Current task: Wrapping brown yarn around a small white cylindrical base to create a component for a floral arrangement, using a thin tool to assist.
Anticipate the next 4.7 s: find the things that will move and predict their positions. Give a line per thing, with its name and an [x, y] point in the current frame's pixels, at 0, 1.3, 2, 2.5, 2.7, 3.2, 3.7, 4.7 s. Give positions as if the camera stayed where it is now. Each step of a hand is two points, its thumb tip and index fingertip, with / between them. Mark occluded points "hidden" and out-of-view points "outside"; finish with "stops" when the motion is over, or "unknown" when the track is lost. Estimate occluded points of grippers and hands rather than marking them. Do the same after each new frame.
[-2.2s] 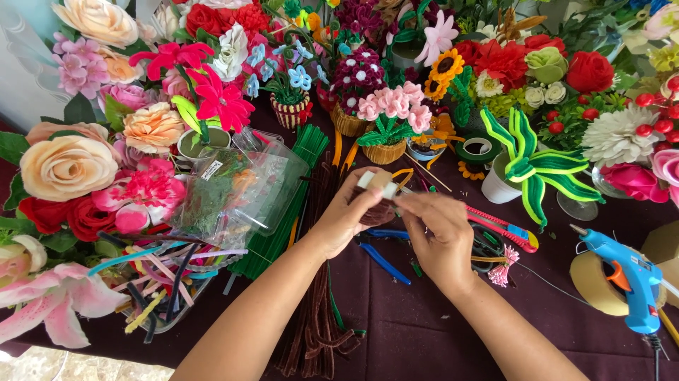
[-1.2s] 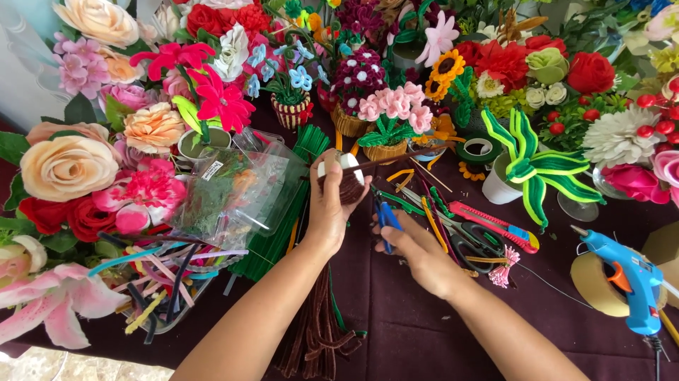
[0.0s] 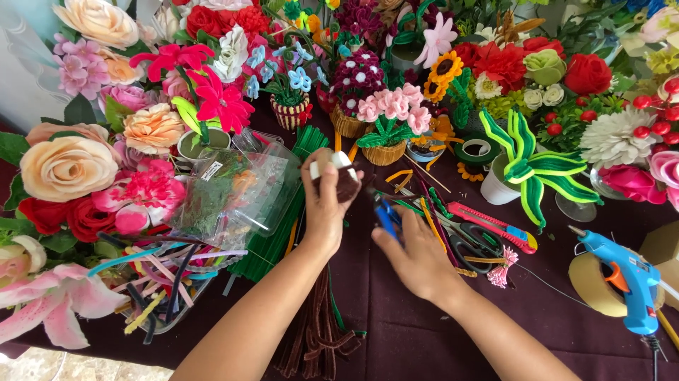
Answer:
white cylindrical base wrapped in brown: [335, 178] [380, 193] [381, 195] [364, 186] [366, 188] [351, 178] [366, 182] [373, 194]
blue-handled cutting pliers: [386, 217] [380, 251] stops
brown pipe cleaner piece: hidden hidden hidden hidden hidden hidden [453, 198] [466, 227]
left hand: [330, 166]/[323, 153] [395, 211]/[381, 169] [395, 211]/[381, 167] [345, 174]/[362, 158] [340, 172]/[364, 157] [326, 160]/[358, 162] [394, 203]/[362, 160] [382, 212]/[389, 172]
right hand: [377, 232]/[391, 212] [402, 207]/[400, 207] [394, 208]/[394, 205] [401, 206]/[394, 194] [379, 217]/[375, 214] [408, 197]/[398, 193] [475, 184]/[464, 187] [397, 213]/[398, 214]

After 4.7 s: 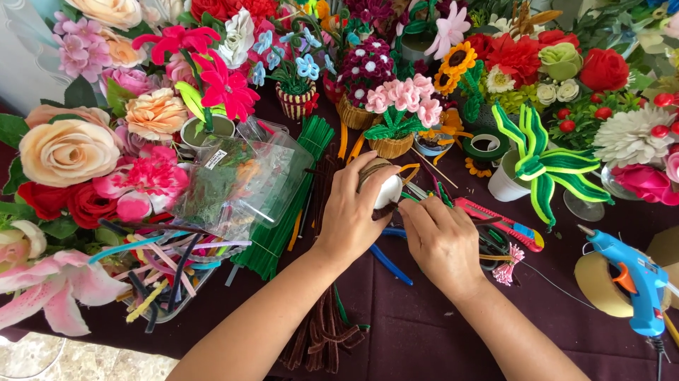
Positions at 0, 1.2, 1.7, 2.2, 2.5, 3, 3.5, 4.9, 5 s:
brown pipe cleaner piece: [475, 223] [443, 211] [443, 207] [414, 216] [419, 207] [423, 212] [422, 198] hidden hidden
left hand: [388, 206]/[399, 165] [409, 208]/[399, 184] [378, 181]/[379, 182] [391, 194]/[405, 185] [383, 190]/[401, 182] [391, 214]/[400, 176] [385, 218]/[402, 180] [386, 214]/[399, 169] [387, 216]/[401, 170]
right hand: [405, 207]/[406, 209] [430, 193]/[422, 192] [430, 191]/[423, 190] [404, 212]/[397, 203] [416, 206]/[410, 200] [404, 205]/[404, 198] [422, 199]/[423, 191] [405, 207]/[403, 209] [403, 210]/[402, 210]

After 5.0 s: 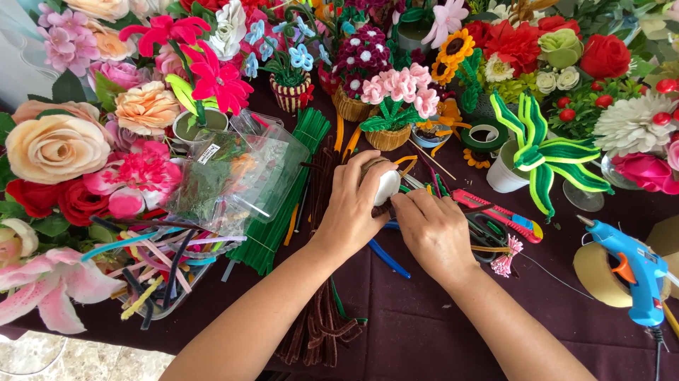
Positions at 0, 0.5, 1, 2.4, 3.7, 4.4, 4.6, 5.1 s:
white cylindrical base wrapped in brown: [380, 184] [381, 185] [374, 179] [383, 185] [350, 167] [357, 170] [358, 169] [338, 162]
blue-handled cutting pliers: [384, 244] [384, 244] [384, 244] [384, 244] [389, 203] [394, 208] [395, 209] [374, 224]
brown pipe cleaner piece: hidden hidden [420, 213] hidden [402, 155] [408, 162] [408, 161] hidden
left hand: [383, 209]/[397, 162] [383, 209]/[398, 164] [393, 206]/[376, 154] [395, 185]/[390, 162] [357, 160]/[348, 147] [371, 167]/[355, 147] [372, 168]/[356, 147] [343, 153]/[329, 134]
right hand: [400, 202]/[398, 203] [402, 201]/[398, 202] [402, 194]/[395, 190] [398, 198]/[393, 190] [397, 213]/[379, 199] [399, 201]/[379, 208] [400, 200]/[379, 213] [370, 241]/[384, 216]

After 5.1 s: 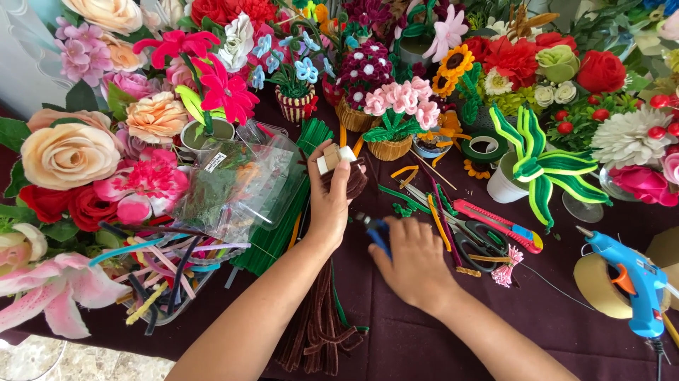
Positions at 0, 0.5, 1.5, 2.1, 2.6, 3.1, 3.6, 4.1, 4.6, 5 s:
white cylindrical base wrapped in brown: [342, 171] [380, 186] [386, 190] [337, 164] [345, 170] [385, 199] [401, 209] [382, 190] stops
blue-handled cutting pliers: [377, 233] [383, 246] stops
brown pipe cleaner piece: hidden hidden hidden [367, 186] [389, 185] [415, 183] [415, 189] [415, 196] [400, 209] [401, 207]
left hand: [346, 163]/[333, 144] [393, 197]/[381, 157] [402, 209]/[388, 161] [331, 153]/[327, 130] [342, 163]/[345, 135] [388, 206]/[400, 170] [405, 231]/[416, 187] [403, 214]/[385, 158] [387, 212]/[399, 163] [388, 214]/[401, 169]
right hand: [372, 249]/[386, 225] [413, 202]/[404, 193] [401, 206]/[400, 202] [403, 197]/[399, 190] [381, 186]/[382, 168] [429, 202]/[419, 191] [420, 198]/[412, 188] [423, 201]/[418, 208] [408, 212]/[408, 210] [404, 212]/[403, 211]

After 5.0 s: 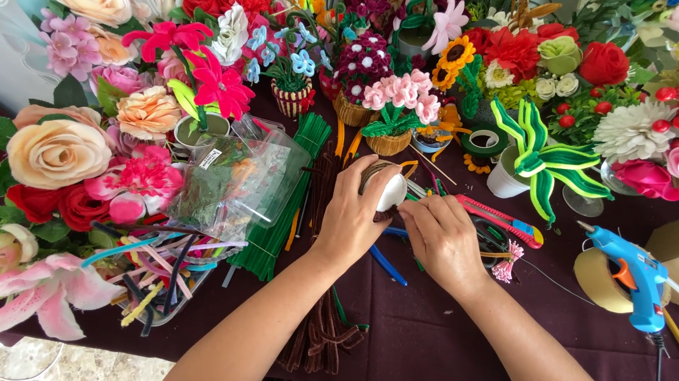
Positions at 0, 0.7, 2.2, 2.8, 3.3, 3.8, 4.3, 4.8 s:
white cylindrical base wrapped in brown: [384, 190] [375, 184] [380, 191] [349, 170] [355, 171] [358, 174] [346, 170] [369, 180]
blue-handled cutting pliers: [384, 248] [384, 248] [384, 248] [403, 212] [391, 212] [394, 214] [403, 202] [386, 243]
brown pipe cleaner piece: [400, 204] [402, 200] hidden hidden [380, 175] [382, 177] hidden hidden
left hand: [387, 211]/[400, 166] [401, 209]/[377, 156] [393, 188]/[392, 167] [354, 157]/[345, 141] [360, 168]/[346, 146] [371, 171]/[355, 146] [352, 164]/[336, 145] [376, 178]/[369, 149]
right hand: [403, 209]/[402, 208] [414, 208]/[398, 198] [408, 206]/[412, 194] [405, 235]/[404, 206] [394, 221]/[378, 209] [403, 213]/[379, 214] [395, 215]/[397, 199] [412, 203]/[405, 195]

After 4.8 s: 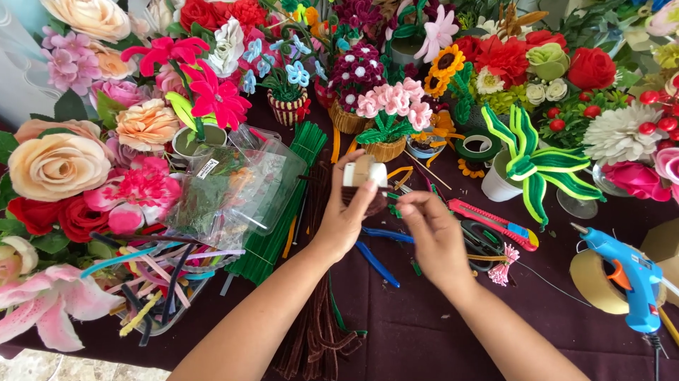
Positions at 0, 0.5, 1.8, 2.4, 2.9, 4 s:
white cylindrical base wrapped in brown: [364, 185] [382, 196] [385, 196] [369, 190] [372, 193] [376, 196]
left hand: [370, 184]/[363, 156] [391, 204]/[385, 167] [402, 211]/[387, 165] [381, 187]/[371, 164] [382, 192]/[373, 166] [391, 199]/[381, 170]
right hand: [406, 207]/[400, 200] [405, 205]/[397, 206] [396, 212]/[392, 205] [467, 231]/[464, 229] [459, 230]/[450, 224] [458, 232]/[448, 230]

